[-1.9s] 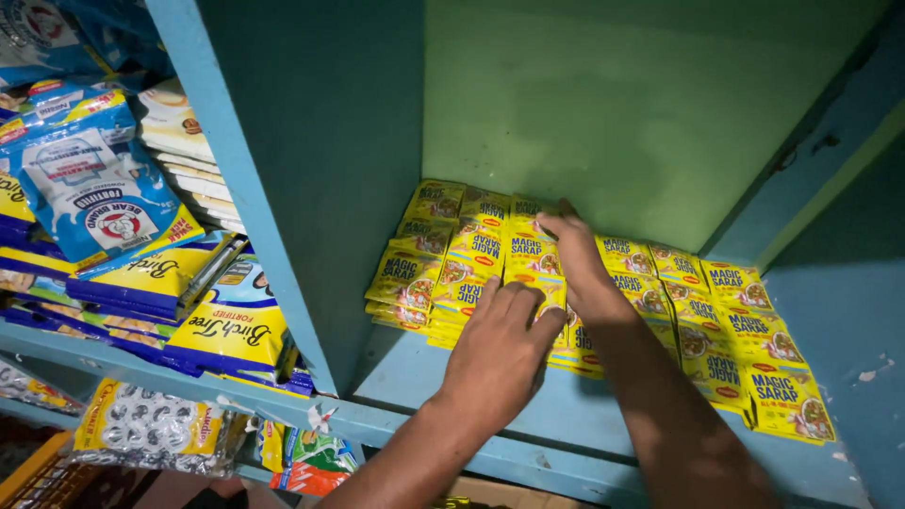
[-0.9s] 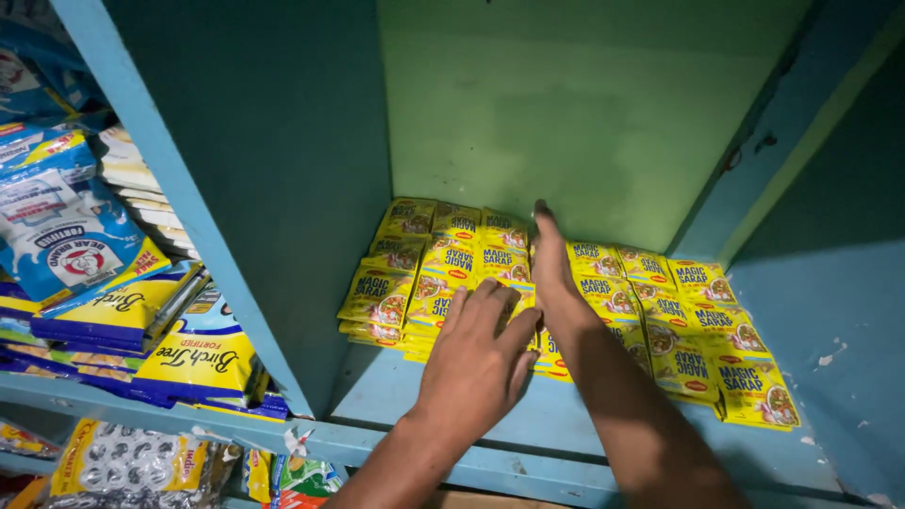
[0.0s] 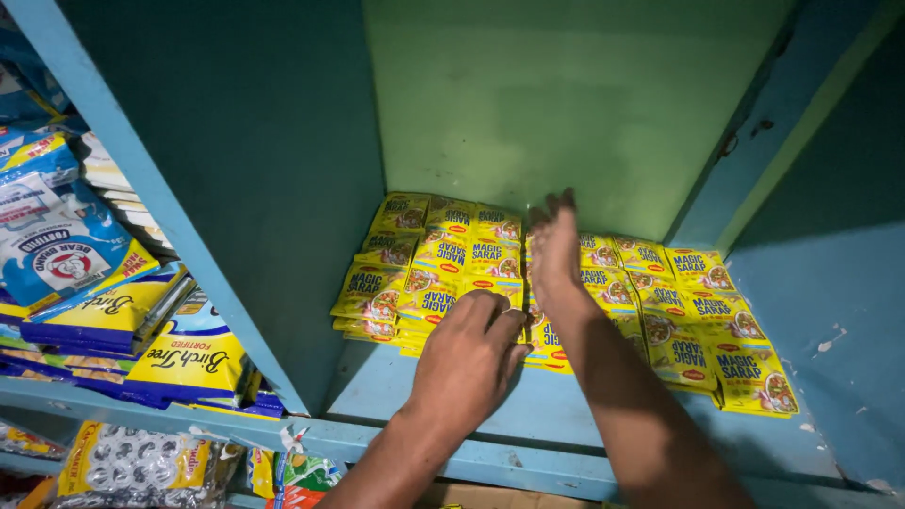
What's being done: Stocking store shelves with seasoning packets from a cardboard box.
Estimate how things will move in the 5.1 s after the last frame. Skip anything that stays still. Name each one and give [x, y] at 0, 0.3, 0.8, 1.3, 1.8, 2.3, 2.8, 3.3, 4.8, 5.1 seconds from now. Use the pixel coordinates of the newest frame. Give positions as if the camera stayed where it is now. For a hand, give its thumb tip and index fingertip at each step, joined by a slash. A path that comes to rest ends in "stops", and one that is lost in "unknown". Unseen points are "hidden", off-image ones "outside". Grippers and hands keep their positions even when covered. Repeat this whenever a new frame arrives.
stack of yellow Magic Sarap packets: [495, 264] [494, 263] [495, 260] [499, 262] [503, 263] [490, 461] stops
left hand: [521, 350]/[520, 320] [522, 348]/[516, 319] [523, 344]/[516, 314] [520, 348]/[520, 319] [536, 352]/[528, 322] [486, 336]/[497, 320] outside outside outside outside
right hand: [572, 198]/[549, 196] [586, 197]/[559, 205] [582, 186]/[554, 202] [560, 193]/[538, 213] [543, 197]/[526, 212] [549, 247]/[521, 226] outside outside outside outside

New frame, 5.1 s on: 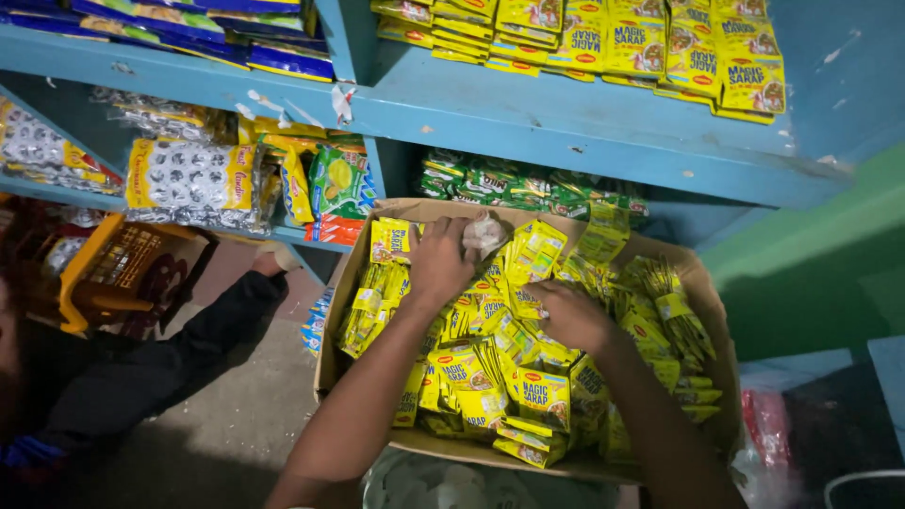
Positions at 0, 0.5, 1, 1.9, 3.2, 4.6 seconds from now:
brown and white striped cloth: [484, 235] [484, 239] [482, 232] [484, 235] [529, 285] [572, 251]
long strip of yellow Magic Sarap packets: [532, 307] [620, 261] [632, 390] [523, 301] [569, 300] [548, 298]
left hand: [471, 252]/[468, 228] [473, 251]/[467, 223] [469, 250]/[467, 224] [473, 250]/[471, 225] [533, 286]/[533, 268] [560, 278]/[565, 240]
right hand: [544, 320]/[525, 286] [679, 272]/[687, 236] [833, 326]/[817, 296] [536, 220]/[533, 212] [607, 244]/[574, 231] [604, 262]/[559, 246]

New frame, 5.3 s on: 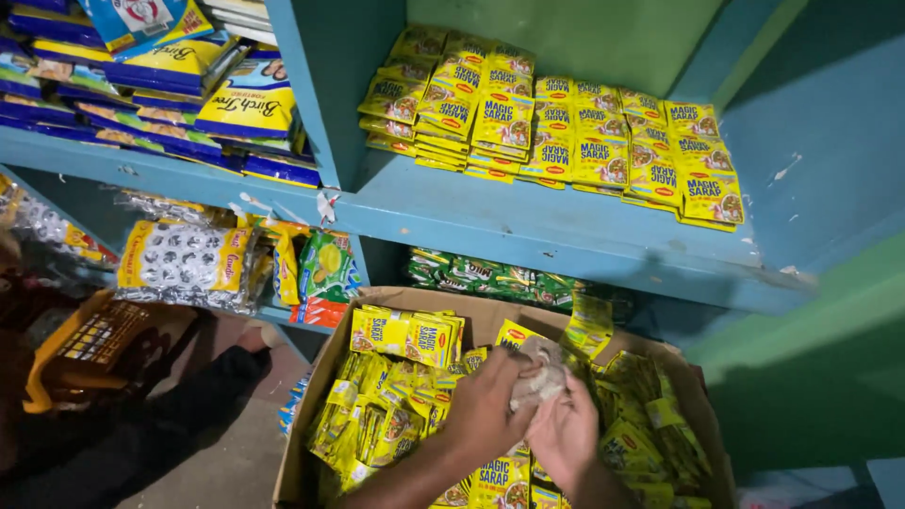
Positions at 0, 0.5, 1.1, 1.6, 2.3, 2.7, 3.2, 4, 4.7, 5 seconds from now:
brown and white striped cloth: [537, 376] [511, 355] [496, 350] [488, 345] [515, 356] [515, 362] [523, 364] [488, 345] [458, 336] [506, 374]
long strip of yellow Magic Sarap packets: [512, 403] [510, 405] [513, 394] [514, 389] [538, 377] [541, 377] [530, 390] [504, 405] [523, 386] [559, 368]
left hand: [526, 402]/[531, 365] [507, 378]/[503, 337] [492, 370]/[491, 332] [490, 357]/[480, 316] [509, 380]/[511, 342] [508, 379]/[515, 340] [509, 379]/[518, 349] [486, 362]/[487, 323] [460, 331]/[452, 307] [495, 376]/[498, 346]
right hand: [563, 375]/[535, 355] [548, 383]/[513, 362] [550, 378]/[508, 354] [551, 377]/[505, 348] [593, 370]/[556, 338] [590, 367]/[548, 328] [570, 367]/[531, 340] [554, 376]/[509, 363] [555, 378]/[534, 364] [586, 357]/[568, 336]

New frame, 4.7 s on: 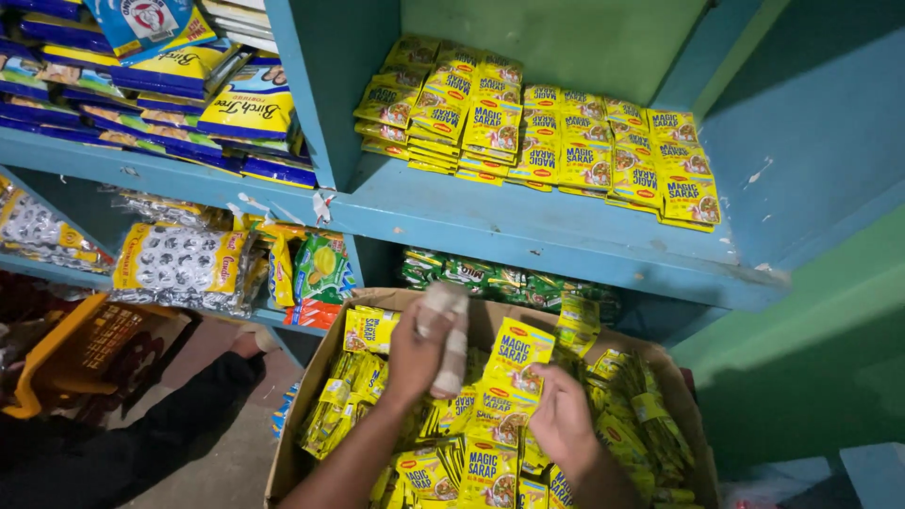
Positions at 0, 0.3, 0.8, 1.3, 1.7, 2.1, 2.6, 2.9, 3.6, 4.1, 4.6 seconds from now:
brown and white striped cloth: [447, 329] [493, 364] [496, 365] [512, 385] [498, 373] [499, 373] [474, 343] [520, 372] [530, 380] [513, 365] [489, 348]
long strip of yellow Magic Sarap packets: [509, 376] [544, 359] [535, 339] [560, 360] [550, 347] [551, 347] [518, 372] [531, 344] [527, 349] [532, 356] [523, 364]
left hand: [449, 324]/[440, 301] [482, 366]/[485, 338] [489, 373]/[492, 337] [495, 395]/[509, 362] [494, 378]/[500, 340] [495, 372]/[499, 340] [467, 342]/[463, 306] [505, 390]/[510, 352] [520, 396]/[524, 361] [503, 383]/[509, 355] [479, 361]/[484, 330]
right hand: [540, 368]/[520, 355] [569, 347]/[552, 327] [538, 355]/[524, 337] [557, 351]/[554, 343] [574, 343]/[569, 337] [573, 346]/[569, 336] [563, 356]/[507, 331] [561, 360]/[514, 344] [557, 367]/[515, 347] [549, 372]/[504, 347] [540, 374]/[499, 344]

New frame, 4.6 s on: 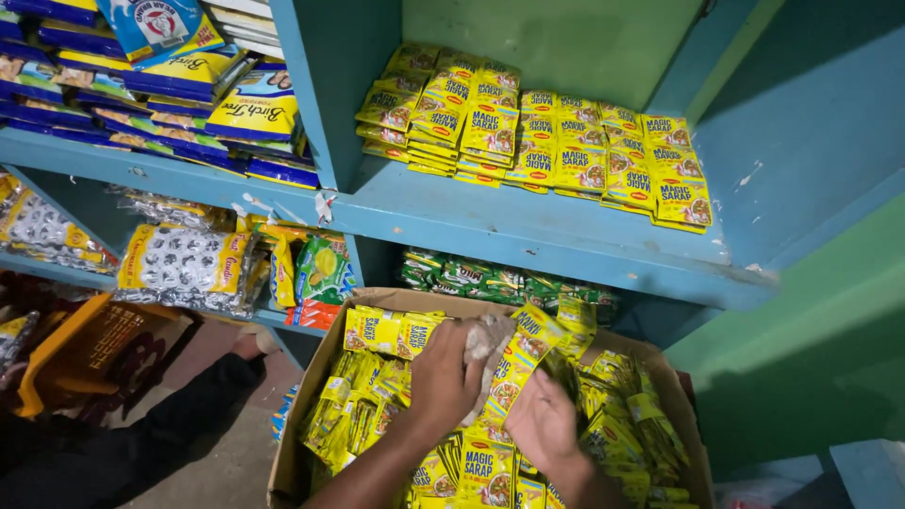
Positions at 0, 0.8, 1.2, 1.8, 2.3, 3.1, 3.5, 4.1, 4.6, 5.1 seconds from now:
brown and white striped cloth: [485, 348] [449, 339] [472, 375] [496, 387] [483, 361] [522, 411] [508, 395] [448, 348] [518, 391] [515, 398]
long strip of yellow Magic Sarap packets: [519, 363] [521, 364] [546, 354] [553, 358] [562, 348] [536, 357] [531, 357] [529, 360] [527, 352] [520, 348]
left hand: [476, 361]/[480, 330] [450, 338]/[446, 314] [473, 359]/[488, 355] [499, 380]/[505, 367] [487, 364]/[484, 334] [515, 422]/[529, 389] [494, 403]/[514, 374] [455, 330]/[446, 308] [503, 401]/[511, 367] [502, 401]/[518, 379]
right hand: [535, 374]/[496, 345] [553, 374]/[517, 329] [556, 360]/[556, 329] [587, 342]/[552, 328] [604, 340]/[560, 312] [579, 349]/[526, 328] [562, 355]/[515, 330] [543, 362]/[538, 341] [535, 359]/[502, 346] [538, 356]/[521, 362]

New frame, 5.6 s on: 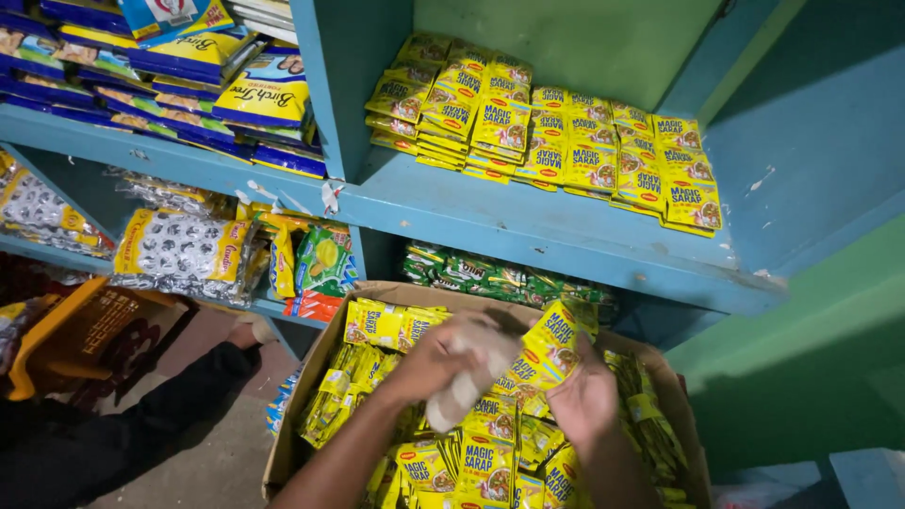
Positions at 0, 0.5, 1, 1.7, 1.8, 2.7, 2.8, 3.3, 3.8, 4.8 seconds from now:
brown and white striped cloth: [474, 366] [492, 385] [476, 362] [513, 374] [508, 373] [482, 351] [499, 361] [479, 344] [477, 344] [500, 363]
long strip of yellow Magic Sarap packets: [544, 353] [526, 345] [526, 354] [507, 342] [504, 338] [501, 379] [511, 377] [502, 376] [502, 372] [516, 369]
left hand: [472, 359]/[484, 347] [500, 379]/[509, 365] [482, 348]/[480, 338] [498, 382]/[511, 354] [496, 380]/[509, 353] [471, 354]/[477, 326] [485, 372]/[495, 339] [473, 349]/[473, 321] [468, 350]/[474, 318] [491, 369]/[498, 335]
right hand: [582, 337]/[549, 317] [548, 348]/[527, 335] [557, 349]/[546, 344] [551, 359]/[495, 351] [550, 358]/[495, 352] [549, 360]/[483, 343] [549, 360]/[488, 346] [549, 359]/[481, 342] [556, 352]/[484, 334] [558, 353]/[492, 337]

